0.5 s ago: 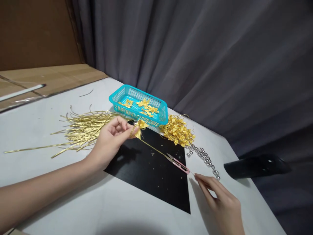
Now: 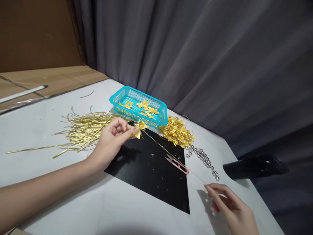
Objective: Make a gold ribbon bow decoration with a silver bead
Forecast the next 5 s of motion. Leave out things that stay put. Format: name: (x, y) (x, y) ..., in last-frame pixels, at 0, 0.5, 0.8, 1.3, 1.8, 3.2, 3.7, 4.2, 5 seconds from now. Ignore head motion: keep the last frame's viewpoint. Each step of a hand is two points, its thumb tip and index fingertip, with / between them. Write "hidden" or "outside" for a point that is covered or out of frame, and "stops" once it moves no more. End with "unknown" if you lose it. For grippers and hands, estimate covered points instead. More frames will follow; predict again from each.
gold ribbon bow: (140, 128) (142, 133) (144, 136) (148, 152) (148, 152) (149, 147) stops
thin gold cord: (161, 147) (161, 150) (164, 150) (156, 164) (154, 163) (159, 164) stops
left hand: (139, 128)/(125, 132) (142, 133)/(127, 136) (144, 137)/(129, 139) (150, 149)/(136, 148) (150, 150)/(137, 149) (150, 147)/(147, 146) (150, 148)/(147, 147) stops
right hand: (209, 190)/(209, 190) (221, 187)/(221, 187) (224, 183)/(221, 180) (173, 177)/(162, 172) (154, 174)/(165, 159) (161, 152)/(158, 156) stops

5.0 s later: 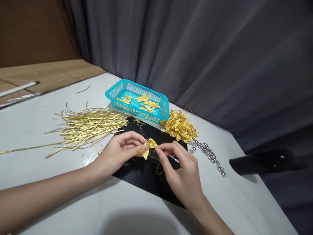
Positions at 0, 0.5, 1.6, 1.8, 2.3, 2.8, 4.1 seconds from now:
gold ribbon bow: (149, 146) (150, 146) (149, 149) (150, 149) (150, 151) (150, 152) (149, 157)
left hand: (149, 146)/(146, 146) (149, 146)/(146, 145) (151, 147)/(152, 148) (152, 150)/(152, 148) (151, 151)/(152, 150) (151, 151)/(152, 149) (152, 156)/(155, 154)
right hand: (160, 150)/(157, 154) (160, 150)/(157, 153) (158, 151)/(155, 154) (158, 151)/(156, 156) (159, 152)/(157, 158) (159, 153)/(158, 157) (159, 156)/(156, 160)

